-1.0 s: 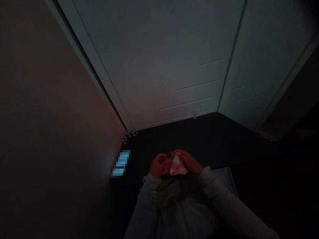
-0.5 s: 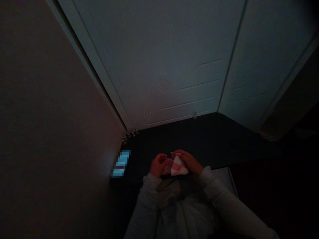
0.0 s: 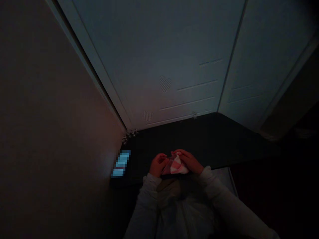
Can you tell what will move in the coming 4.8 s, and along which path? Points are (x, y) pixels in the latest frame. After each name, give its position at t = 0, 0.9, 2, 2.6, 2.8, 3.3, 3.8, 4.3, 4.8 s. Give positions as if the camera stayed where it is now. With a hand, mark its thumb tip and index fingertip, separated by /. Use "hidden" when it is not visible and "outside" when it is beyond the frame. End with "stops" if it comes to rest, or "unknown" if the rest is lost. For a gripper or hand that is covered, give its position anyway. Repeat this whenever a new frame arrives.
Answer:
right hand: (178, 154)/(173, 153) (177, 155)/(173, 154) (177, 162)/(173, 152) (176, 162)/(173, 151) (175, 161)/(173, 157) (174, 163)/(176, 159) (173, 161)/(177, 160) (175, 160)/(175, 157) (175, 159)/(175, 156)

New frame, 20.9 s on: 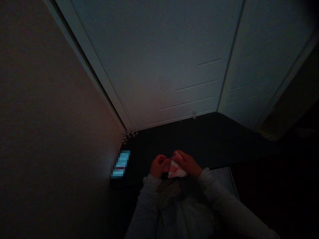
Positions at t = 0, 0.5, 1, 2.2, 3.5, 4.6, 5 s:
right hand: (175, 158)/(173, 156) (175, 157)/(175, 154) (175, 159)/(174, 160) (175, 159)/(176, 159) (177, 156)/(176, 149) (173, 161)/(172, 157) (173, 160)/(173, 158)

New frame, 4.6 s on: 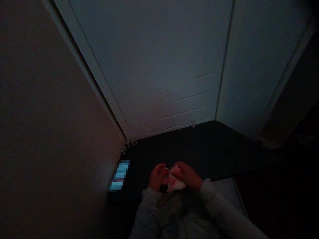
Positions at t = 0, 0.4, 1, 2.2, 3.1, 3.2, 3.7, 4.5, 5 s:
right hand: (174, 172)/(173, 168) (174, 171)/(174, 169) (175, 168)/(172, 164) (178, 172)/(173, 165) (178, 172)/(173, 165) (178, 172)/(173, 165) (178, 172)/(173, 164) (177, 171)/(173, 163) (178, 168)/(175, 164)

